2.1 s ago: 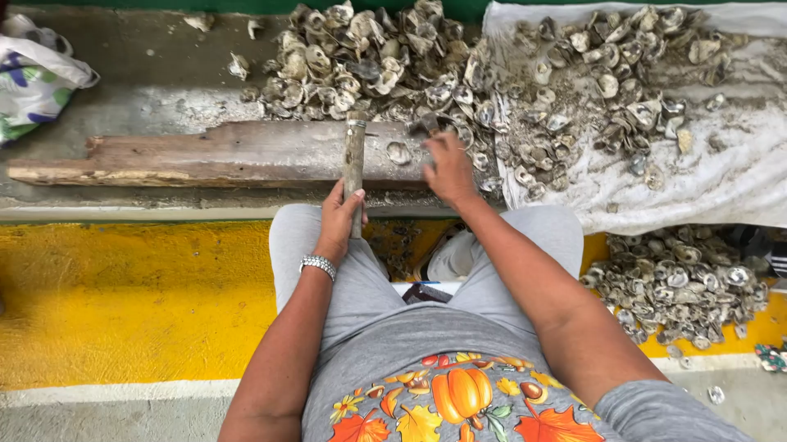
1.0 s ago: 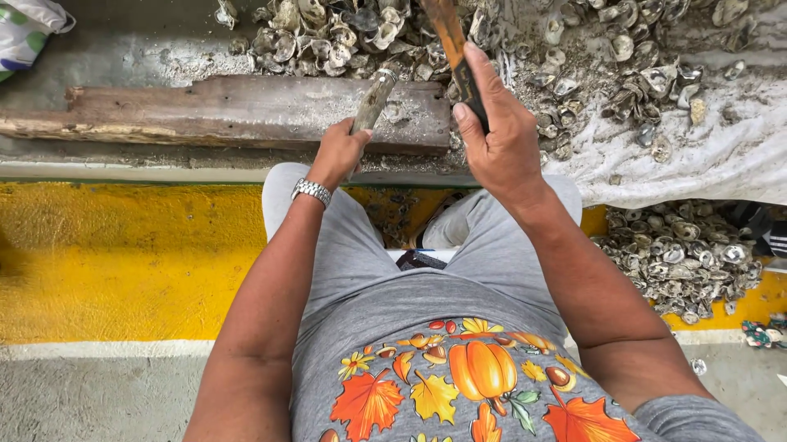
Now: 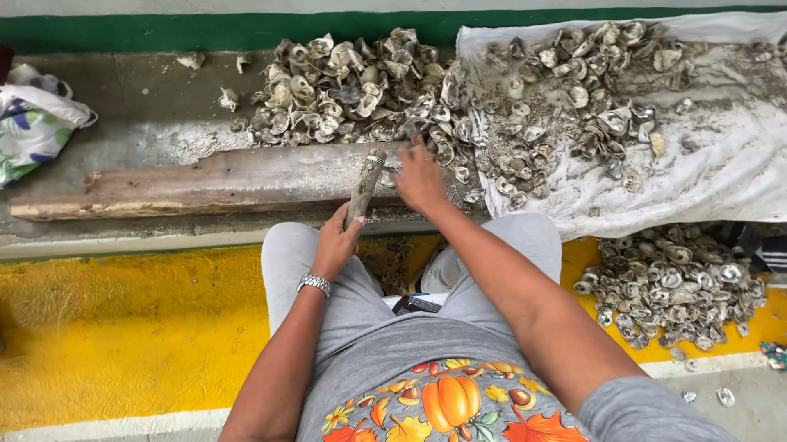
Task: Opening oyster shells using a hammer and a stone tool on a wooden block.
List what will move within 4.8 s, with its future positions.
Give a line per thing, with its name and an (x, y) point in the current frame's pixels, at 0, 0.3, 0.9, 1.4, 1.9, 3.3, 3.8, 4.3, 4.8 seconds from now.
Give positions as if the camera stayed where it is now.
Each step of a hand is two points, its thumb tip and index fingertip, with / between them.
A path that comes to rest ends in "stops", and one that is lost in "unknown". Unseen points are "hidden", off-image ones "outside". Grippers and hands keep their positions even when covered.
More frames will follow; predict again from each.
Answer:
claw hammer with orange and black handle: (419, 152) (435, 169) (435, 169) (435, 169) (435, 169) (429, 170) (433, 159) (425, 181) (413, 178)
long gray cylindrical stone tool: (364, 194) (361, 189) (340, 189) (338, 190) (342, 186) (350, 188) (354, 186) stops
small white oyster shell: hidden hidden hidden (533, 127) (539, 126) (370, 160) stops
left hand: (362, 219)/(356, 202) (361, 218)/(356, 198) (346, 209)/(344, 195) (342, 209)/(342, 195) (346, 210)/(345, 196) (353, 212)/(348, 202) stops
right hand: (392, 179)/(403, 152) (396, 183)/(406, 168) (623, 245)/(660, 248) (533, 127)/(539, 124) (542, 139)/(543, 133) (430, 195)/(441, 190) (435, 185)/(444, 178) (434, 212)/(440, 198) (427, 210)/(433, 192)

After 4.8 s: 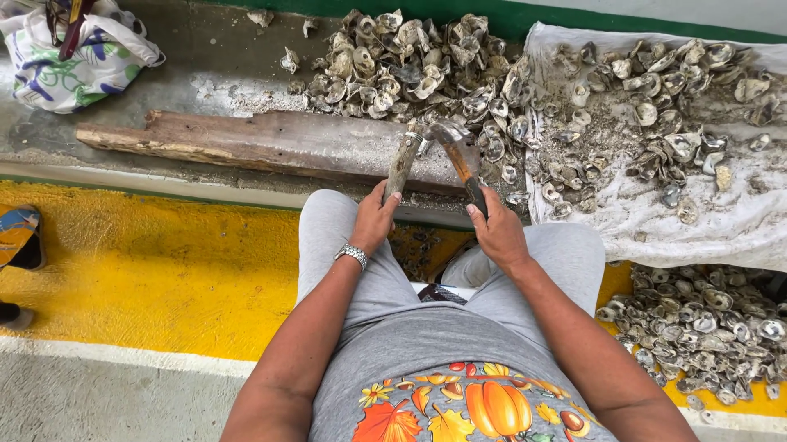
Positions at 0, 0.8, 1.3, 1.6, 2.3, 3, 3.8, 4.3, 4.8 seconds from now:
claw hammer with orange and black handle: (464, 171) (456, 142) (456, 160) (463, 154) (485, 174) stops
long gray cylindrical stone tool: (401, 167) (405, 165) (406, 166) (398, 164) (436, 184) (430, 178) (384, 157) (387, 165) (391, 156)
small white oyster shell: (424, 145) (424, 145) (424, 145) (424, 145) (475, 152) (473, 145) (727, 275) hidden hidden
left hand: (397, 193)/(396, 182) (399, 193)/(394, 180) (401, 192)/(392, 180) (395, 187)/(396, 183) (421, 216)/(417, 187) (421, 211)/(412, 180) (392, 184)/(389, 169) (394, 189)/(388, 170) (397, 190)/(392, 175)
right hand: (469, 206)/(479, 189) (462, 184)/(473, 157) (463, 193)/(471, 176) (463, 185)/(469, 186) (473, 147)/(469, 150) (470, 146)/(479, 135) (711, 283)/(689, 287) (581, 178)/(579, 178) (508, 151)/(513, 117)

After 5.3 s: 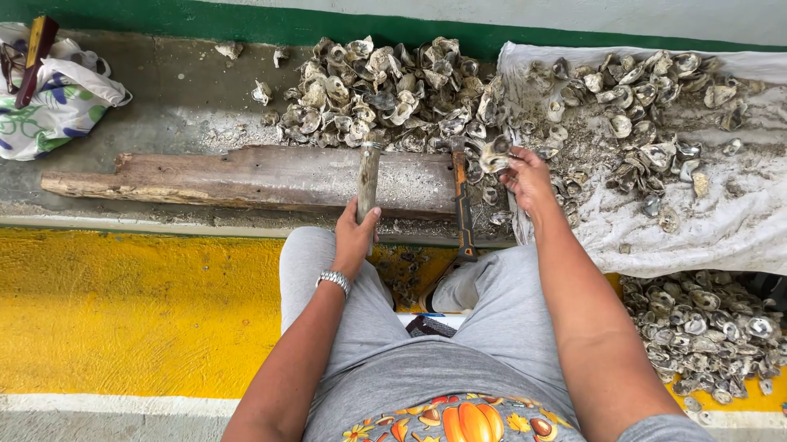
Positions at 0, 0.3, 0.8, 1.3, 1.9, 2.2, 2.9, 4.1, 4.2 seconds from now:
claw hammer with orange and black handle: (462, 199) (462, 199) (462, 199) (472, 194) (456, 212) (449, 216) (446, 215) (442, 204) (444, 202)
long gray cylindrical stone tool: (368, 185) (367, 157) (358, 168) stops
large rough oyster shell: (494, 158) (459, 181) (432, 197) (417, 199) (408, 190) (409, 190) (407, 185) stops
left hand: (379, 209)/(370, 197) (369, 184)/(351, 155) (411, 208)/(415, 188) (401, 205)/(399, 194) (397, 197)/(393, 183) (399, 198)/(394, 185) (398, 190)/(396, 179) stops
right hand: (511, 162)/(510, 150) (475, 185)/(470, 169) (440, 189)/(433, 180) (459, 193)/(475, 185) (448, 208)/(443, 209) (441, 208)/(441, 219) (433, 204)/(438, 217) (430, 204)/(437, 216) (432, 199)/(434, 208)

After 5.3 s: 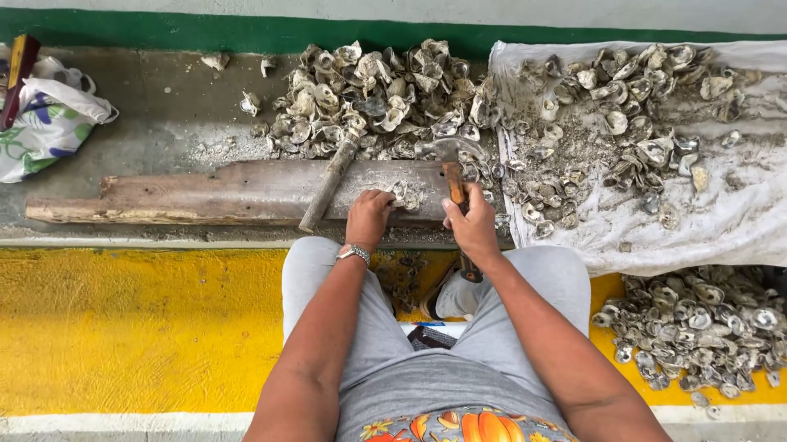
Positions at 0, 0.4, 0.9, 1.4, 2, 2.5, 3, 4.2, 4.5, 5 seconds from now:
claw hammer with orange and black handle: (460, 205) (445, 226) (453, 218) (454, 240) (442, 216) (444, 210) (432, 211) (433, 214) (443, 204) (452, 203)
left hand: (392, 205)/(392, 197) (395, 204)/(394, 200) (388, 208)/(393, 205) (385, 195)/(391, 186) (391, 193)/(391, 191) (385, 197)/(387, 196) (383, 200)/(389, 196) (384, 198)/(388, 193) (381, 185)/(377, 182) (383, 188)/(383, 191)
right hand: (447, 198)/(454, 193) (437, 223)/(446, 213) (438, 222)/(447, 214) (436, 231)/(444, 226) (431, 204)/(429, 209) (431, 198)/(433, 185) (421, 208)/(429, 210) (426, 209)/(438, 210) (432, 199)/(440, 203) (443, 188)/(443, 198)

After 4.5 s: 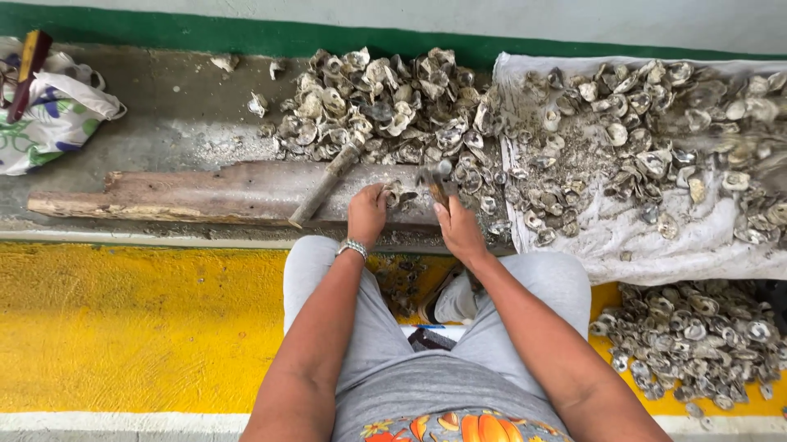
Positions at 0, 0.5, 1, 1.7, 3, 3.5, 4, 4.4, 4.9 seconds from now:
claw hammer with orange and black handle: (445, 209) (454, 207) (459, 194) (438, 219) (442, 221) (439, 224) (462, 215) (451, 220) (451, 218)
left hand: (384, 188)/(381, 185) (386, 191)/(386, 194) (389, 197)/(384, 203) (389, 193)/(385, 189) (394, 209)/(393, 197) (392, 207)/(387, 190) (398, 221)/(394, 202) (387, 214)/(392, 204) (381, 195)/(377, 191)
right hand: (434, 203)/(442, 207) (445, 193)/(445, 203) (441, 188)/(437, 195) (428, 208)/(430, 215) (432, 214)/(435, 218) (431, 215)/(440, 216) (452, 197)/(458, 195) (432, 202)/(434, 201) (439, 192)/(439, 195)

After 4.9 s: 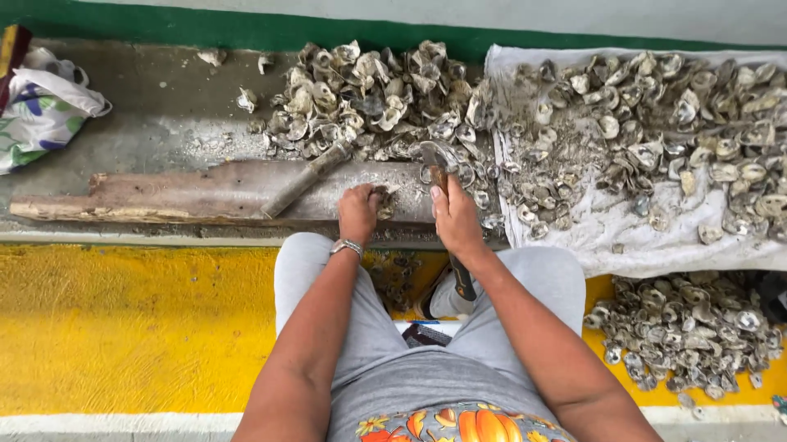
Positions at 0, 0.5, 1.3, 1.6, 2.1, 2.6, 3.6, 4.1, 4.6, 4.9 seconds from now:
claw hammer with orange and black handle: (448, 212) (429, 214) (444, 243) (443, 246) (463, 252) (461, 258) (459, 254) (457, 174) (483, 198) (481, 208)
long gray cylindrical stone tool: (306, 179) (306, 179) (306, 179) (306, 179) (307, 173) (313, 177) (380, 221) (378, 223) (363, 215) (357, 210)
left hand: (376, 189)/(372, 185) (377, 192)/(372, 191) (363, 179)/(362, 175) (375, 185)/(379, 181) (311, 183)/(293, 159) (295, 188)/(290, 183) (368, 207)/(357, 194) (371, 205)/(358, 191) (366, 212)/(347, 200) (359, 213)/(340, 195)
right hand: (435, 186)/(435, 189) (419, 198)/(420, 199) (427, 209)/(420, 211) (425, 217)/(422, 221) (449, 227)/(449, 227) (447, 228)/(442, 218) (444, 225)/(446, 226) (447, 163)/(446, 158) (473, 192)/(479, 181) (474, 199)/(493, 176)

